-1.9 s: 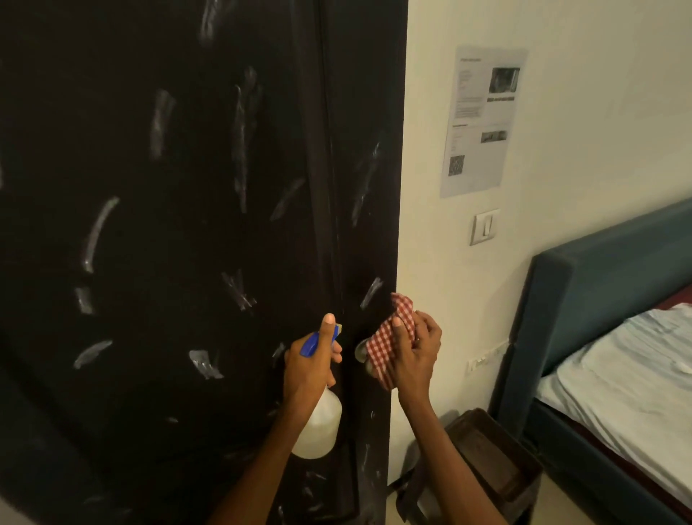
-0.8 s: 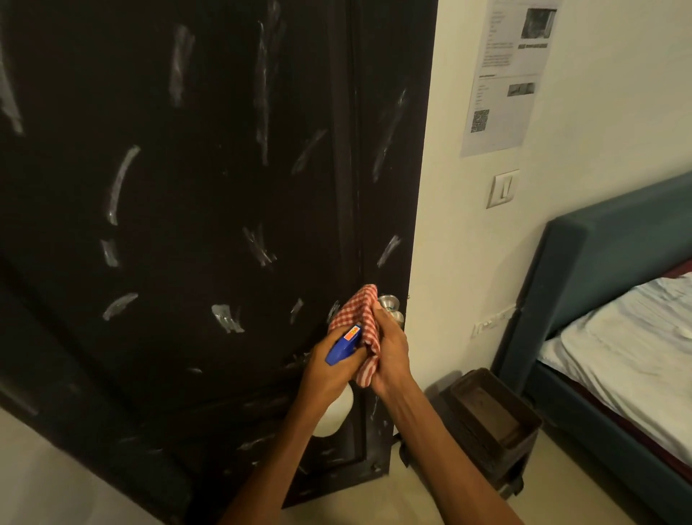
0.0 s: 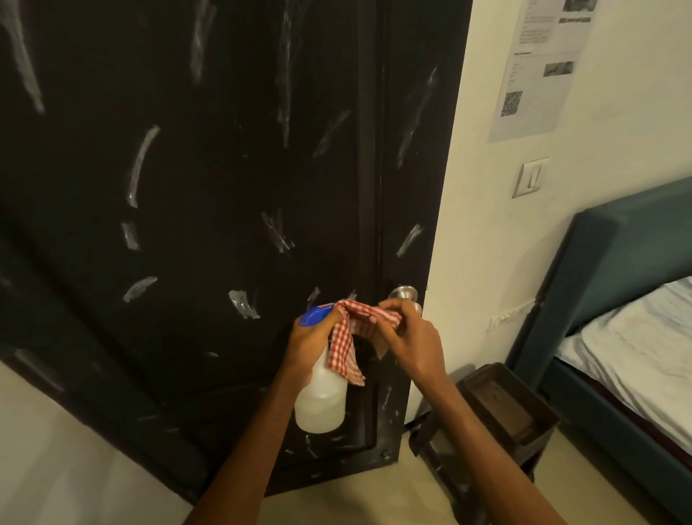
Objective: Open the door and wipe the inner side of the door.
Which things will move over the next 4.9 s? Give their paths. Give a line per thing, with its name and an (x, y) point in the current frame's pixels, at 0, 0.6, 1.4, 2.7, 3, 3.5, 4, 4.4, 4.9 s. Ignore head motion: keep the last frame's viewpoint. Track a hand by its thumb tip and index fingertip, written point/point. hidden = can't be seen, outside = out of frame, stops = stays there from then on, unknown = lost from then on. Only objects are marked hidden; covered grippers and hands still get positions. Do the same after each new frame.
white spray bottle with blue trigger head: (321, 388) (326, 379) (329, 361) outside outside outside outside outside outside
red and white checkered cloth: (355, 333) (344, 329) (373, 329) outside outside outside outside outside outside
dark wooden panel door: (249, 222) (249, 222) (249, 222) (249, 222) outside outside outside outside outside
left hand: (343, 306)/(336, 314) (333, 302)/(324, 303) (351, 306)/(335, 293) outside outside unknown
right hand: (377, 316)/(380, 307) (328, 358)/(344, 328) (400, 301)/(378, 302) outside outside outside outside unknown

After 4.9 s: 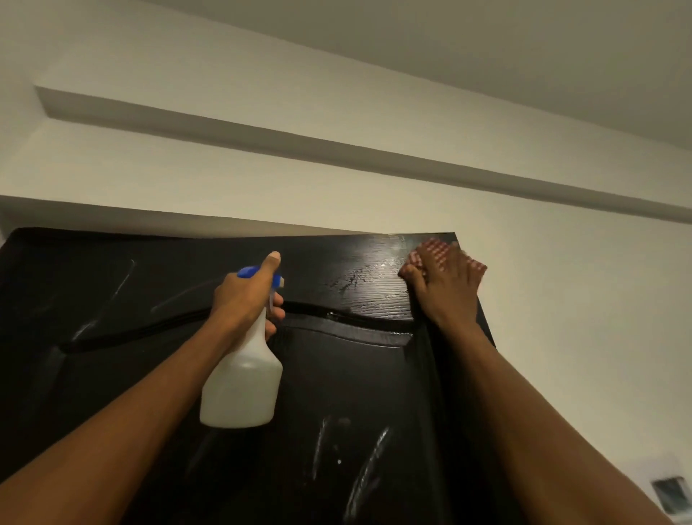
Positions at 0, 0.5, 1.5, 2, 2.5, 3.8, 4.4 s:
white spray bottle with blue trigger head: (245, 370) (269, 373) (254, 459) (220, 456) (142, 441) outside outside
red and white checkered cloth: (443, 262) (352, 260) (394, 326) (399, 359) (268, 330) (88, 302) (105, 311)
dark wooden panel door: (287, 411) (300, 402) (284, 441) (268, 444) (233, 441) (182, 509) (182, 509)
left hand: (275, 253)/(278, 285) (299, 256)/(298, 284) (287, 316)/(285, 350) (260, 321)/(259, 355) (188, 312)/(189, 350) outside outside
right hand: (410, 268)/(421, 247) (335, 281)/(336, 247) (362, 338)/(373, 310) (374, 375)/(387, 347) (250, 359)/(255, 325) (49, 345)/(51, 303) (50, 349)/(68, 306)

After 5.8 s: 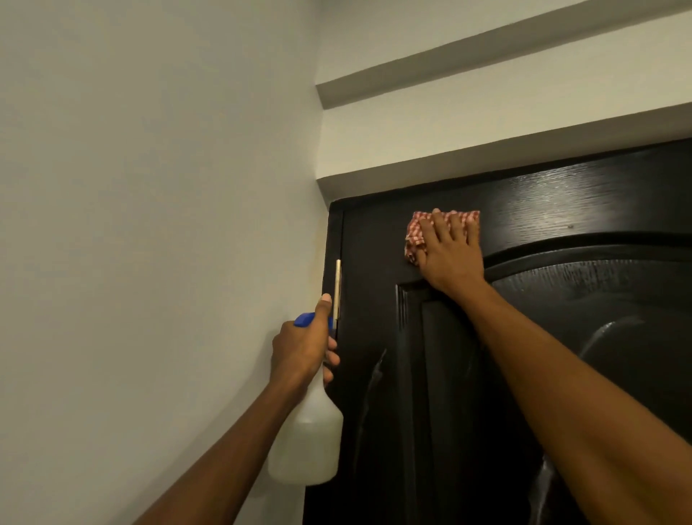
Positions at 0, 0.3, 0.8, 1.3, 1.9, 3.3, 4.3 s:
white spray bottle with blue trigger head: (309, 422) (302, 454) (286, 495) outside outside (465, 479) outside
red and white checkered cloth: (439, 232) (427, 262) (364, 393) (399, 310) (431, 355) (676, 264) (613, 427)
left hand: (324, 297)/(332, 335) (330, 321)/(336, 361) (311, 344)/(317, 384) (305, 375)/(311, 421) (346, 367)/(349, 411) (466, 319)/(464, 357) (540, 432)/(539, 484)
right hand: (415, 247)/(426, 215) (403, 284)/(408, 249) (337, 444)/(333, 395) (380, 338)/(382, 296) (434, 401)/(417, 365) (649, 287)/(659, 250) (641, 491)/(594, 430)

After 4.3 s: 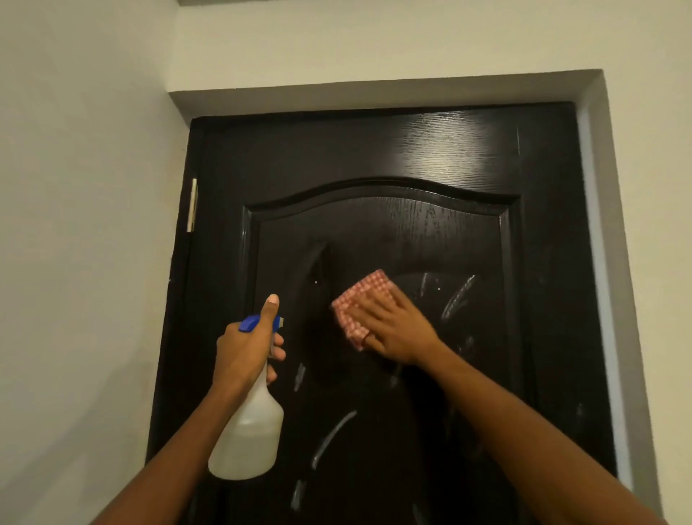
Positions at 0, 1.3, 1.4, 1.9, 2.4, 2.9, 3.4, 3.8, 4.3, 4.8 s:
white spray bottle with blue trigger head: (250, 422) (320, 451) (327, 452) (360, 471) (422, 404) (425, 374) (432, 437) (400, 514) (363, 504) (323, 498)
red and white checkered cloth: (362, 305) (401, 419) (444, 360) (499, 486) (530, 250) (566, 267) (565, 396) (545, 410) (520, 429) (475, 378)
left hand: (275, 300)/(280, 331) (346, 327)/(348, 364) (358, 326)/(358, 361) (398, 345)/(396, 381) (459, 291)/(455, 322) (457, 264)/(455, 297) (454, 324)/(456, 360) (426, 385)/(428, 428) (382, 379)/(387, 421) (330, 371)/(339, 403)
right hand: (365, 338)/(352, 307) (415, 454)/(396, 423) (448, 392)/(441, 357) (472, 522)/(492, 480) (498, 261)/(531, 232) (528, 262)/(572, 250) (521, 396)/(580, 389) unknown

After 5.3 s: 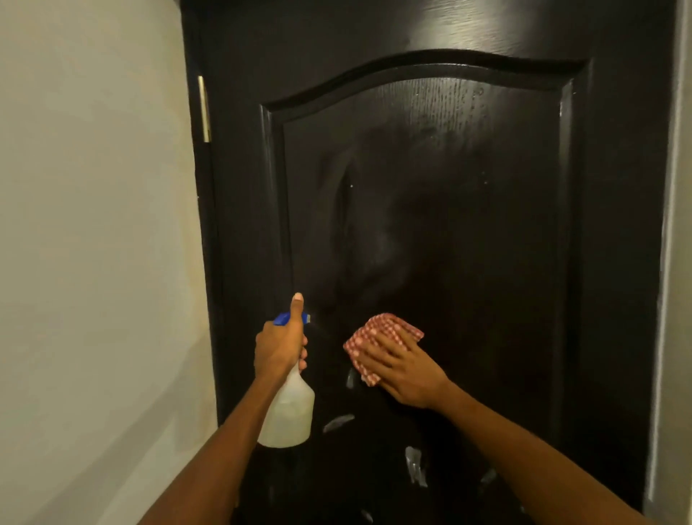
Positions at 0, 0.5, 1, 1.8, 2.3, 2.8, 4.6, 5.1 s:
white spray bottle with blue trigger head: (289, 402) (244, 339) (238, 355) (267, 433) (246, 492) (208, 504) outside outside
red and white checkered cloth: (379, 343) (359, 178) (310, 333) (360, 388) (351, 281) (315, 437) (276, 411) (275, 515)
left hand: (298, 296)/(304, 332) (254, 239)/(264, 270) (243, 260)/(256, 289) (272, 333)/(285, 354) (244, 388)/(260, 418) (216, 401)/(229, 425) (183, 459)/(200, 484) (189, 500)/(205, 523)
right hand: (381, 382)/(361, 354) (336, 202)/(350, 162) (309, 366)/(291, 339) (362, 426)/(341, 392) (327, 300)/(337, 265) (323, 466)/(289, 440) (277, 440)/(259, 404) outside/(256, 511)

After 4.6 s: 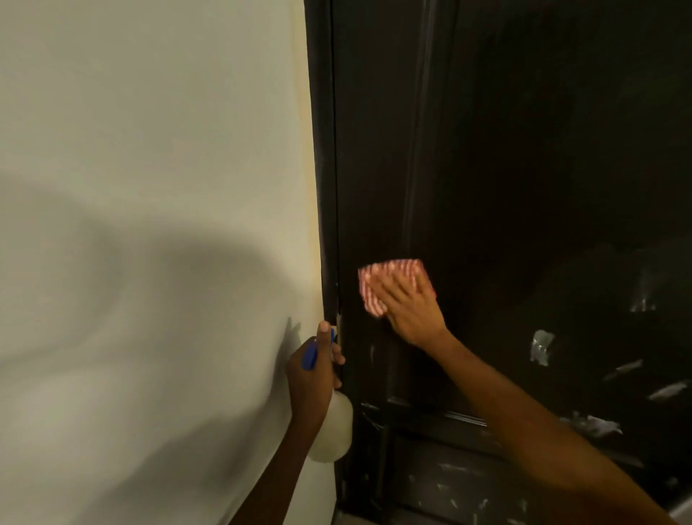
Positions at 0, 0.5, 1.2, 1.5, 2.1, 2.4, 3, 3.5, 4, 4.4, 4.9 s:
white spray bottle with blue trigger head: (331, 418) (340, 438) (388, 406) (455, 399) (560, 409) (658, 402) outside outside (655, 452) (576, 449) (539, 463)
red and white checkered cloth: (391, 284) (378, 369) (475, 280) outside (569, 349) outside outside outside outside (654, 367) (661, 412)
left hand: (321, 326)/(334, 348) (329, 361)/(338, 378) (387, 327)/(392, 336) (458, 319)/(461, 328) (546, 320)/(564, 326) (677, 297)/(657, 310) outside outside/(686, 339) (659, 346)/(642, 361) (576, 362)/(567, 377) (564, 403)/(559, 413)
right hand: (391, 312)/(374, 276) (396, 393)/(361, 365) (476, 307)/(464, 270) (661, 276)/outside (588, 381)/(561, 342) outside outside outside outside (621, 391)/(641, 355) (614, 416)/(658, 402)

